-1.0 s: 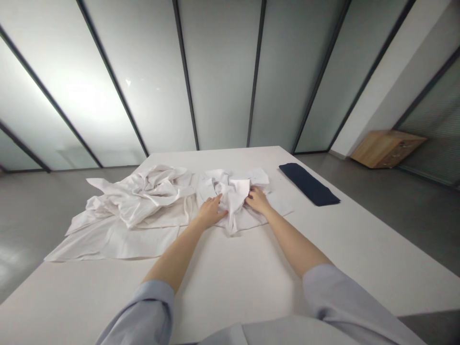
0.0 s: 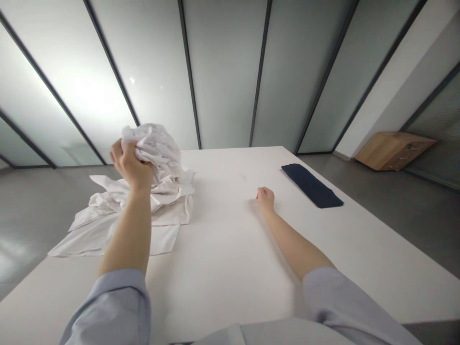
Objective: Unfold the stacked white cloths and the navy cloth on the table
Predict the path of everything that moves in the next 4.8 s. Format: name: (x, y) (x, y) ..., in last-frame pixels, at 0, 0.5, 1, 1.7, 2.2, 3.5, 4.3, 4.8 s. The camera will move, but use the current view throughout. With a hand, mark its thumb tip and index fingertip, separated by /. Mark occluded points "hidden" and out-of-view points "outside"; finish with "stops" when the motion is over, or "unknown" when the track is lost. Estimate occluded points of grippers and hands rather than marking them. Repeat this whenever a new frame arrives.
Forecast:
crumpled white cloth: (155, 153) (146, 188) (145, 193) stops
navy cloth: (311, 184) (311, 184) (311, 184) (283, 182) (228, 189) (219, 195) (231, 195) (232, 196)
left hand: (144, 153)/(140, 143) (165, 188)/(159, 174) (221, 205)/(222, 201) (220, 205)/(222, 201) (228, 213)/(230, 201) (201, 191)/(190, 184) (227, 210)/(225, 204) (220, 193)/(221, 202)
right hand: (259, 190)/(259, 197) (258, 190)/(258, 196) (275, 183)/(273, 182) (276, 192)/(281, 196) (243, 194)/(241, 197) (232, 210)/(231, 198) (252, 190)/(252, 192) (237, 201)/(235, 195)

